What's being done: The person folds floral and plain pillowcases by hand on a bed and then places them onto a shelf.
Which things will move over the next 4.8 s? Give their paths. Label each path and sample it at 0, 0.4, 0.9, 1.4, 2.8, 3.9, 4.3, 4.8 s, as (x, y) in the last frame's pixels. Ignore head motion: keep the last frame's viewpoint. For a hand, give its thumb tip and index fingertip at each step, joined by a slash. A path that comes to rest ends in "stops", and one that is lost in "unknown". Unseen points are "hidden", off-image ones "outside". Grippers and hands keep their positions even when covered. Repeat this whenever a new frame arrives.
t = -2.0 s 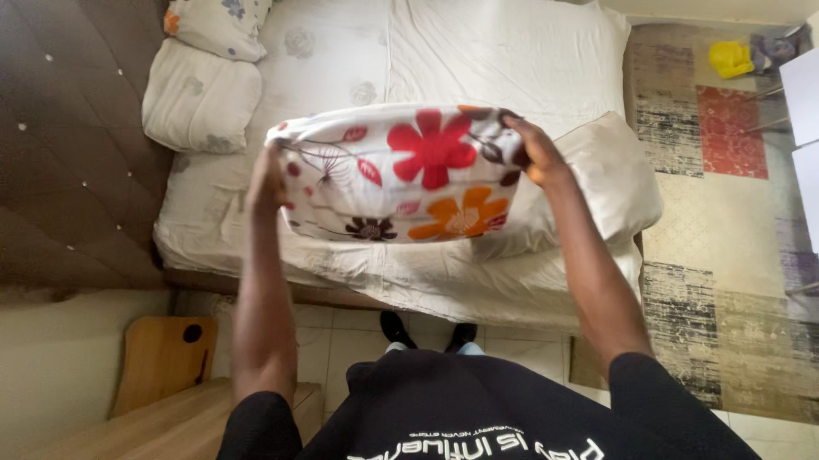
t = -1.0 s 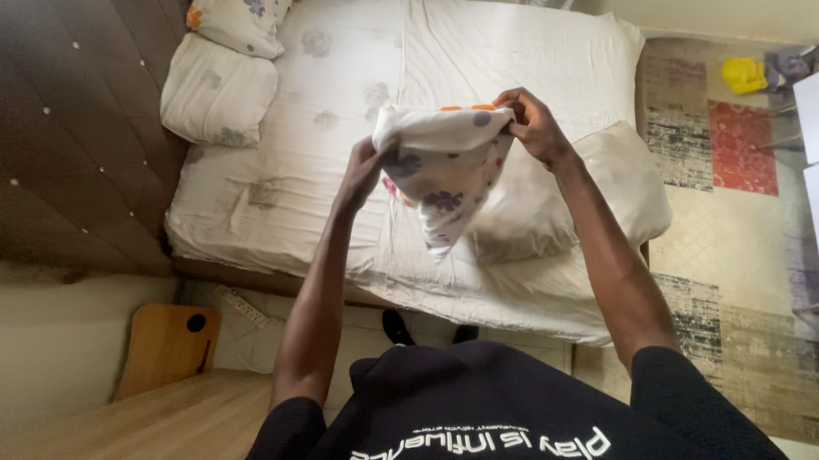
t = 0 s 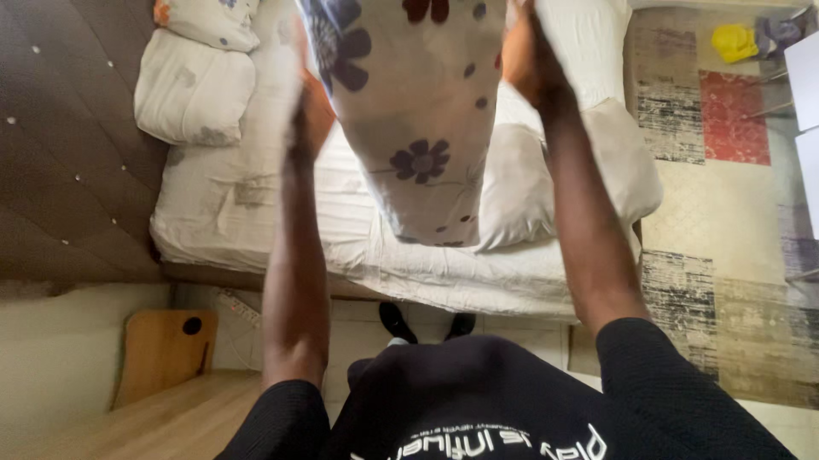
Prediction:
floral pillowcase: (416, 109) (428, 217) (429, 217) (426, 186) (448, 218) (484, 206) (529, 227) (569, 289)
left hand: (342, 76)/(348, 68) (383, 198)/(392, 208) (376, 178)/(379, 197) (385, 192)/(384, 183) (402, 197)/(386, 181) (432, 156)/(434, 163) (468, 220)/(479, 217) (601, 256)/(622, 235)
right hand: (488, 56)/(480, 45) (464, 184)/(455, 179) (470, 169)/(480, 152) (474, 175)/(469, 164) (483, 186)/(496, 157) (529, 206)/(515, 194) (563, 225)/(561, 210) (602, 313)/(578, 289)

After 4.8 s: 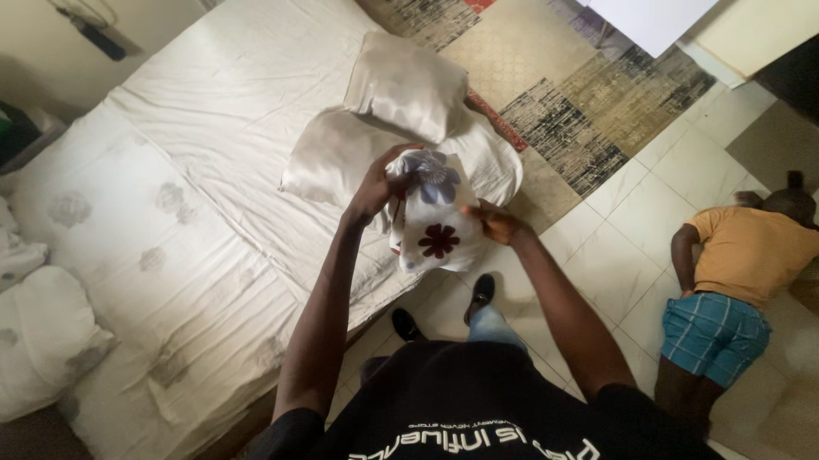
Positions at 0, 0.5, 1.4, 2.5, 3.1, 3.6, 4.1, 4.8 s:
floral pillowcase: (433, 213) (545, 167) (640, 82) outside outside (608, 0) (594, 36) (582, 49)
left hand: (415, 177)/(417, 147) (502, 153)/(523, 156) (607, 83)/(610, 85) outside outside outside (588, 23)/(581, 17) outside
right hand: (470, 206)/(452, 201) (581, 154)/(563, 151) (677, 76)/(670, 73) outside outside outside/(627, 4) (601, 48)/(613, 44) outside

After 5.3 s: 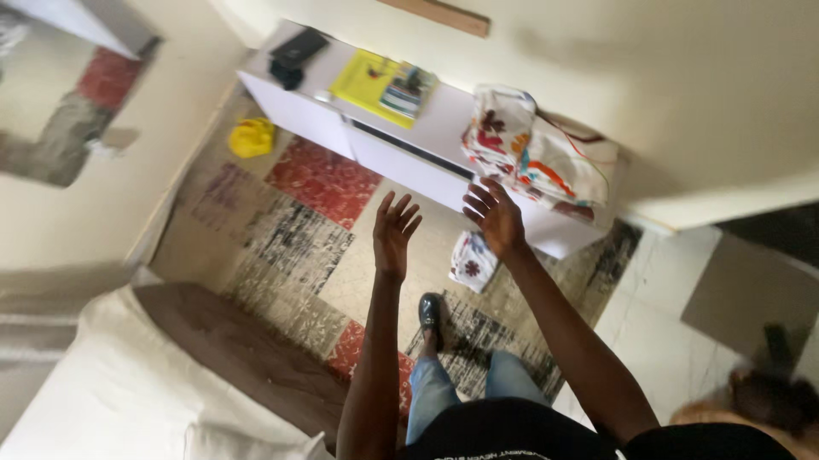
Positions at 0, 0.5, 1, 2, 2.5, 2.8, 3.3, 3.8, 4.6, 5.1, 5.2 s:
plain satin pillow: (256, 446) (256, 446) (256, 446) (256, 446) (256, 446) (256, 446) outside outside (389, 429) (596, 378) (625, 369)
left hand: (386, 213)/(393, 192) (333, 429)/(319, 383) outside outside outside outside outside outside outside (582, 399)/(568, 379) (615, 384)/(598, 368)
right hand: (495, 192)/(483, 183) (424, 291)/(403, 291) outside outside (236, 443)/(240, 444) (237, 432)/(250, 417) (249, 454)/(278, 440) outside/(256, 450) (440, 432)/(435, 403) (718, 392)/(677, 373) (752, 387)/(707, 371)

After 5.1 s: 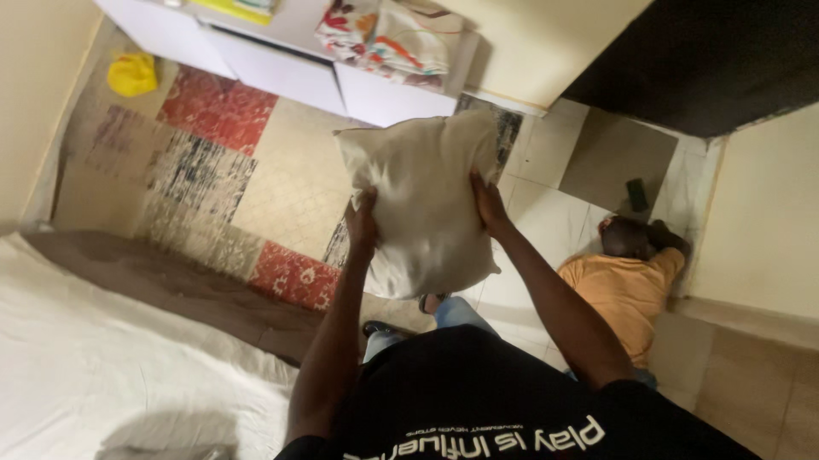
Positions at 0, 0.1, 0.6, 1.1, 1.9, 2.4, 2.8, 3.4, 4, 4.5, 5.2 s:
plain satin pillow: (422, 202) (447, 193) (506, 180) (506, 150) (485, 137) stops
left hand: (372, 189)/(375, 187) (403, 178)/(404, 179) (485, 136)/(462, 142) (485, 115)/(478, 115) (477, 108)/(480, 109) (476, 85)/(482, 85) (399, 155)/(407, 150) (250, 459)/(228, 431) outside outside outside
right hand: (477, 168)/(473, 178) (506, 163)/(499, 175) (575, 158)/(558, 176) (553, 136)/(544, 154) (527, 124)/(523, 130) (552, 75)/(536, 74) (489, 99)/(465, 99) (308, 268)/(287, 271) outside outside outside

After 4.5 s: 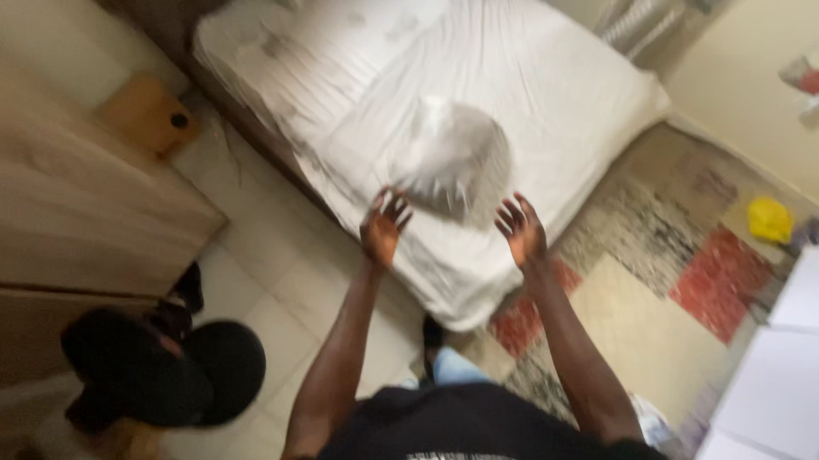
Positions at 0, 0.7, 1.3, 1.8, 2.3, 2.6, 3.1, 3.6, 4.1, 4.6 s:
plain satin pillow: (445, 157) (445, 157) (445, 157) (441, 165) (449, 176) (475, 211) (554, 353) outside outside outside
left hand: (378, 209)/(388, 193) (391, 123)/(400, 124) (415, 138)/(403, 141) (423, 147)/(407, 151) (428, 137)/(427, 146) (460, 167)/(458, 177) (560, 291)/(563, 291) (674, 450)/(660, 445) outside outside
right hand: (525, 210)/(516, 199) (504, 162)/(500, 162) (461, 153)/(489, 160) (457, 163)/(477, 178) (473, 168)/(477, 180) (505, 212)/(508, 223) (593, 406)/(599, 410) outside outside outside

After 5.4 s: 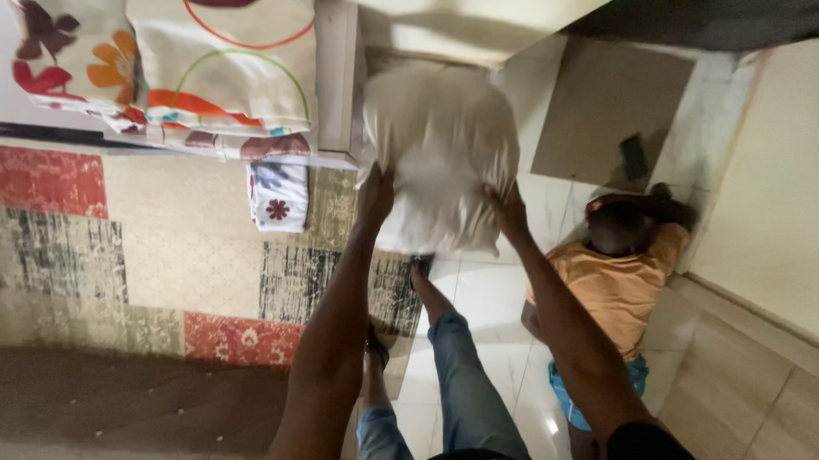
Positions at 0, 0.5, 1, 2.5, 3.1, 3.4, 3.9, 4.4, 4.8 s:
plain satin pillow: (439, 160) (413, 119) (413, 119) hidden hidden hidden hidden hidden hidden
left hand: (389, 168)/(384, 166) (392, 165)/(384, 160) (305, 213)/(311, 193) outside outside outside outside outside outside
right hand: (484, 190)/(500, 178) (450, 164)/(461, 141) (429, 161)/(417, 146) outside outside outside outside outside outside

